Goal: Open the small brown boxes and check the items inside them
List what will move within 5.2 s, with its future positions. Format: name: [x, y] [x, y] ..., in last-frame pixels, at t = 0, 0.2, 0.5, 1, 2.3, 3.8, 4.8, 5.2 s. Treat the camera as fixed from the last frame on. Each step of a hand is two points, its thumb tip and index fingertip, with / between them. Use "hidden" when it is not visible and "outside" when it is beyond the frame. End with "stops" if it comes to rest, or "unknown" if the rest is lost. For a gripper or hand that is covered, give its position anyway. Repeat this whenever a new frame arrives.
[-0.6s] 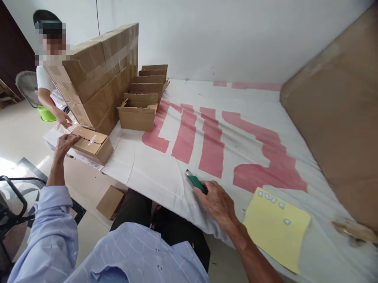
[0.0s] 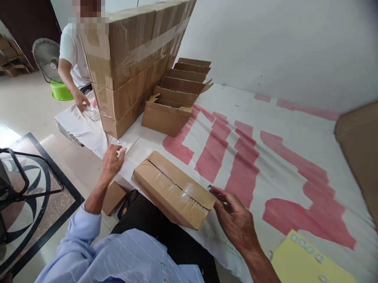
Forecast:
small brown cardboard box: [173, 189] [173, 189] [173, 189] [173, 189] [173, 189] [173, 189] [173, 189] [202, 196]
green utility knife: [216, 194] [216, 195] [216, 194] [220, 203] [231, 197] stops
small white sticker: [117, 142] [115, 141] [117, 139] [121, 137] outside [370, 259] [350, 260] [350, 260]
left hand: [124, 150]/[123, 150] [117, 143]/[116, 142] [117, 143]/[118, 142] [123, 134]/[121, 140] unknown
right hand: [210, 196]/[208, 190] [211, 197]/[209, 192] [217, 201]/[214, 196] [238, 209]/[231, 201] outside [377, 260]/[360, 255] [223, 233]/[232, 215] [231, 224]/[233, 199]

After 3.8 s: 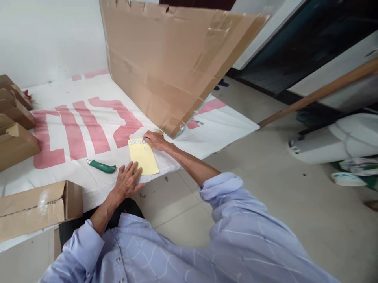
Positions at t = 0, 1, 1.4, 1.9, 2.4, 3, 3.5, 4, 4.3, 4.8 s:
small brown cardboard box: [38, 209] [38, 209] [64, 206] [71, 206] [72, 208] [70, 210] [74, 205] [72, 204] stops
green utility knife: [102, 166] [102, 166] [102, 166] [105, 170] [54, 210] [54, 203] [100, 177] [112, 183] hidden hidden
left hand: [142, 185]/[141, 170] outside [26, 230]/[25, 226] [39, 227]/[34, 225] [43, 229]/[45, 214] [48, 227]/[45, 213] [50, 224]/[45, 207] [35, 222]/[44, 207] [46, 216]/[48, 206] [47, 214]/[49, 209]
right hand: [147, 139]/[145, 141] [97, 207]/[94, 189] [93, 199]/[89, 179] [105, 172]/[107, 172] [59, 207]/[67, 206] [60, 197]/[75, 194] [101, 173]/[109, 171] [113, 175]/[114, 174] [86, 191]/[81, 190] [81, 192]/[79, 194]

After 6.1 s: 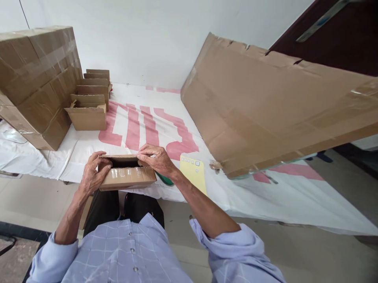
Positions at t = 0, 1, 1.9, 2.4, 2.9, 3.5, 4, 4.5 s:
small brown cardboard box: [127, 172] [128, 172] [128, 172] [130, 173] [130, 174] [131, 156] [130, 158] [128, 160]
strip of packing tape: hidden [140, 154] [138, 151] [141, 149] [141, 153] [222, 136] [233, 158] hidden
left hand: [109, 165]/[109, 164] [109, 165]/[112, 163] [111, 165]/[116, 163] [112, 168]/[117, 166] [112, 166]/[117, 164] [117, 159]/[119, 150] unknown
right hand: [137, 156]/[136, 159] [137, 157]/[142, 160] [137, 154]/[148, 149] [136, 148]/[150, 149] [136, 156]/[146, 158] [235, 130]/[226, 137] [238, 158]/[232, 159] [215, 161]/[214, 160]

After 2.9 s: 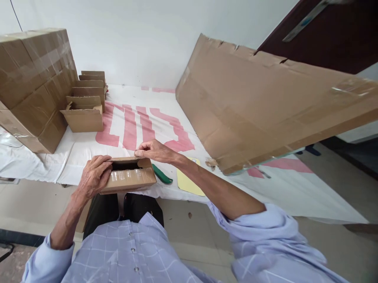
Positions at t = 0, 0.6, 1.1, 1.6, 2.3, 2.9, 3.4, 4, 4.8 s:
small brown cardboard box: [128, 175] [128, 157] [127, 159] [126, 161] [121, 165] [116, 165] [117, 166] [118, 166] [119, 170]
strip of packing tape: [138, 153] [215, 134] [227, 155] hidden hidden hidden hidden hidden hidden
left hand: [110, 168]/[114, 166] [114, 160]/[116, 152] unknown
right hand: [133, 157]/[143, 159] [227, 128]/[220, 135] [232, 155]/[226, 156] [211, 159]/[210, 158] [144, 151]/[141, 140] [131, 162]/[124, 158] [130, 159]/[125, 160] [129, 158]/[125, 161] [129, 190]/[130, 191]

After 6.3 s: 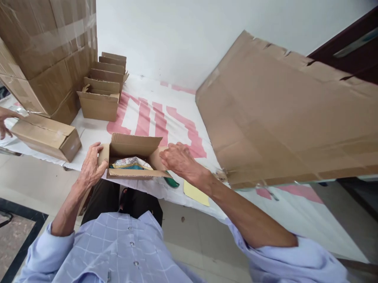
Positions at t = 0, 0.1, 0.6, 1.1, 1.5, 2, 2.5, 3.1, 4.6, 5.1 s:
small brown cardboard box: [133, 160] [132, 160] [133, 161] [133, 160] [133, 160] [133, 160] [133, 160] [133, 160] [126, 122] [101, 101]
blue snack packet: [132, 164] [132, 164] [131, 159] [142, 125] [140, 101] [131, 113] [149, 75] [112, 107] [106, 96] hidden
left hand: [103, 161]/[104, 150] [103, 160]/[105, 149] [103, 159]/[105, 147] [121, 126]/[117, 126] [118, 105]/[115, 112] [118, 113]/[114, 118] [121, 87]/[102, 43] [106, 116]/[108, 106] [102, 132]/[102, 130] [111, 122]/[107, 117]

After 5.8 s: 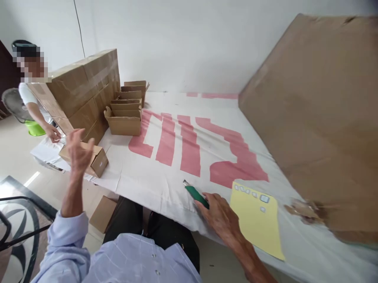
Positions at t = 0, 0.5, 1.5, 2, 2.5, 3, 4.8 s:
small brown cardboard box: [87, 159] [99, 162] [134, 165] [134, 165] [134, 165] [136, 170] [136, 176]
green utility knife: [196, 194] [193, 187] [179, 182] [186, 191] [179, 178] [167, 164] [174, 168]
left hand: [94, 140]/[88, 131] [86, 161]/[80, 156] unknown
right hand: [199, 200]/[199, 197] [193, 195]/[193, 193] [175, 186]/[177, 186] [178, 191]/[183, 193] [174, 180]/[177, 182] [162, 169]/[163, 175] [170, 170]/[176, 171]

